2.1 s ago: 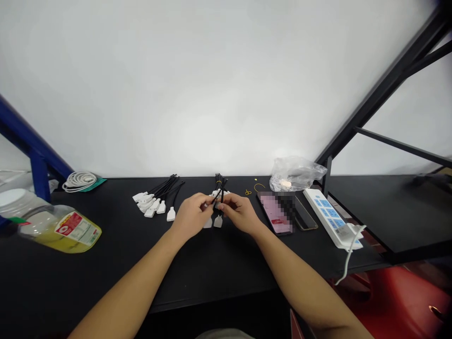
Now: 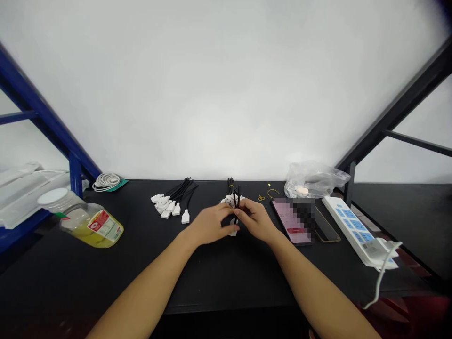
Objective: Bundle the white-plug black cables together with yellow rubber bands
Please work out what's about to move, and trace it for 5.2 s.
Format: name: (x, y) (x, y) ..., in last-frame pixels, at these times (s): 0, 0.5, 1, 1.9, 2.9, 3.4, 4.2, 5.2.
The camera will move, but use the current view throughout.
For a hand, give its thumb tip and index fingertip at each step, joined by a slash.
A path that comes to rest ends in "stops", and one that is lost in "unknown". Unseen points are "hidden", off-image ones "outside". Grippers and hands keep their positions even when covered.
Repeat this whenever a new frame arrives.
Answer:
bundle of black cables with white plugs: (234, 218) (234, 216) (235, 216) (233, 214) (234, 216) (233, 215) (230, 206) (233, 212)
left hand: (235, 223)/(235, 215) (194, 202)/(197, 199) (234, 215)/(231, 220) (217, 196)/(219, 194) (217, 200)/(212, 200) (180, 195)/(181, 194) (225, 205)/(226, 205) (232, 213)/(231, 208)
right hand: (236, 209)/(239, 215) (236, 209)/(240, 214) (235, 210)/(238, 214) (233, 203)/(237, 208) (232, 211)/(231, 213) (231, 211)/(232, 214) (229, 196)/(229, 201) (232, 205)/(229, 205)

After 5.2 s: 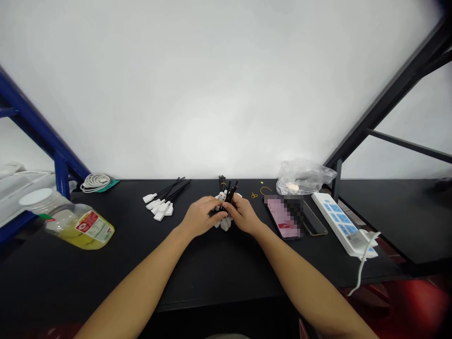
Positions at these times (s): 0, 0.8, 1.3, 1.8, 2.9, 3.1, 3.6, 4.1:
left hand: (224, 210)/(223, 206) (173, 189)/(175, 188) (194, 184)/(195, 180) (224, 211)/(226, 219) (177, 197)/(178, 196) (190, 189)/(191, 189) (211, 202)/(208, 197) (194, 190)/(193, 190)

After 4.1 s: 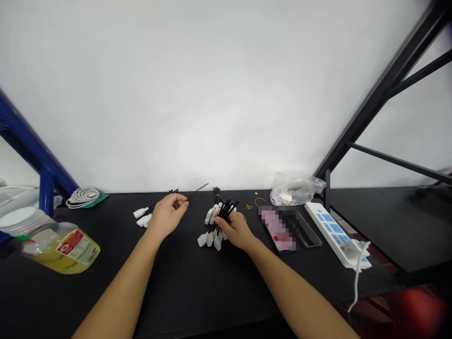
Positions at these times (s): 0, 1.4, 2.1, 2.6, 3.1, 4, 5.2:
left hand: (187, 204)/(186, 203) (197, 210)/(197, 209) (181, 218)/(176, 221) (217, 228)/(210, 227) (170, 208)/(167, 206) (195, 211)/(193, 216) (211, 225)/(206, 219)

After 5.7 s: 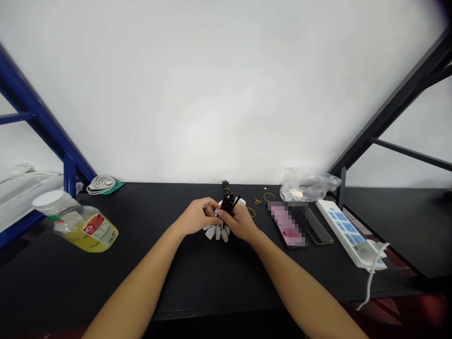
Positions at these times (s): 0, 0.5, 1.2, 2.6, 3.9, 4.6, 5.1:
yellow rubber band: (251, 212) (251, 212) hidden (252, 212) (237, 216) (230, 217) (230, 212)
left hand: (223, 221)/(219, 210) (224, 222)/(221, 209) (230, 220)/(233, 208) (226, 206)/(217, 219) (232, 221)/(233, 217) (230, 207)/(226, 213) (233, 213)/(232, 216)
right hand: (219, 211)/(220, 215) (219, 212)/(219, 216) (220, 214)/(221, 206) (256, 205)/(254, 208) (232, 229)/(235, 188) (249, 200)/(252, 214) (242, 202)/(234, 192)

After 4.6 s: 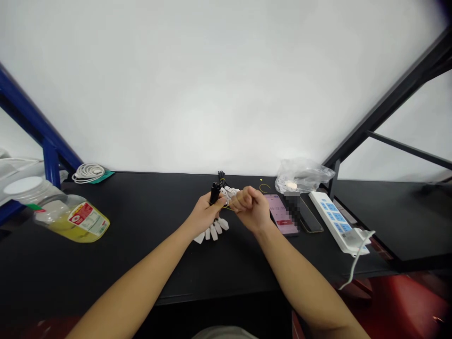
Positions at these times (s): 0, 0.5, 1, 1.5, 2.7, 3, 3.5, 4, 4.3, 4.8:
bundle of black cables with white plugs: (213, 213) (221, 210) (217, 211) (215, 214) (217, 213) (217, 213) (221, 214) (222, 218) (225, 228) (203, 209)
yellow rubber band: (227, 206) (228, 202) (224, 208) (221, 202) (219, 200) (218, 200) (226, 203) (219, 196) (215, 193) (208, 187)
left hand: (227, 197)/(223, 203) (230, 203)/(229, 206) (231, 209)/(233, 203) (225, 200)/(224, 198) unknown
right hand: (248, 190)/(250, 204) (240, 192)/(232, 181) (216, 216)/(225, 202) (227, 200)/(238, 212) (216, 222)/(214, 225) (225, 207)/(231, 218) (236, 189)/(235, 186) (227, 206)/(231, 203) (232, 209)/(229, 199) (241, 190)/(239, 180)

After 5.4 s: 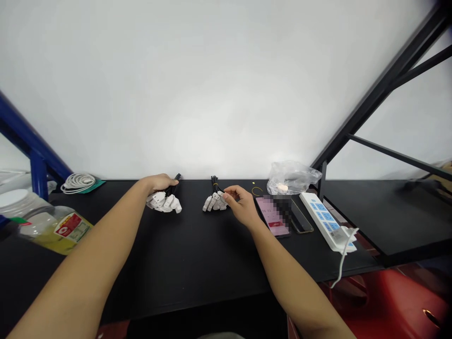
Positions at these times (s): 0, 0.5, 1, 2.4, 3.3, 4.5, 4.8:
bundle of black cables with white plugs: (215, 195) (215, 195) (216, 198) (203, 205) (209, 220) (207, 216) (211, 212)
yellow rubber band: (215, 184) (215, 184) (215, 184) (204, 188) (213, 203) hidden hidden
left hand: (181, 183)/(173, 186) (187, 177)/(179, 177) (214, 199)/(211, 194) (211, 194)/(208, 198) (214, 215)/(219, 206) (215, 200)/(215, 197) (217, 199)/(215, 197)
right hand: (224, 194)/(224, 193) (218, 207)/(218, 192) (218, 209)/(216, 197) (210, 222)/(207, 209) (219, 204)/(215, 205) (235, 201)/(236, 204) (236, 203)/(237, 206)

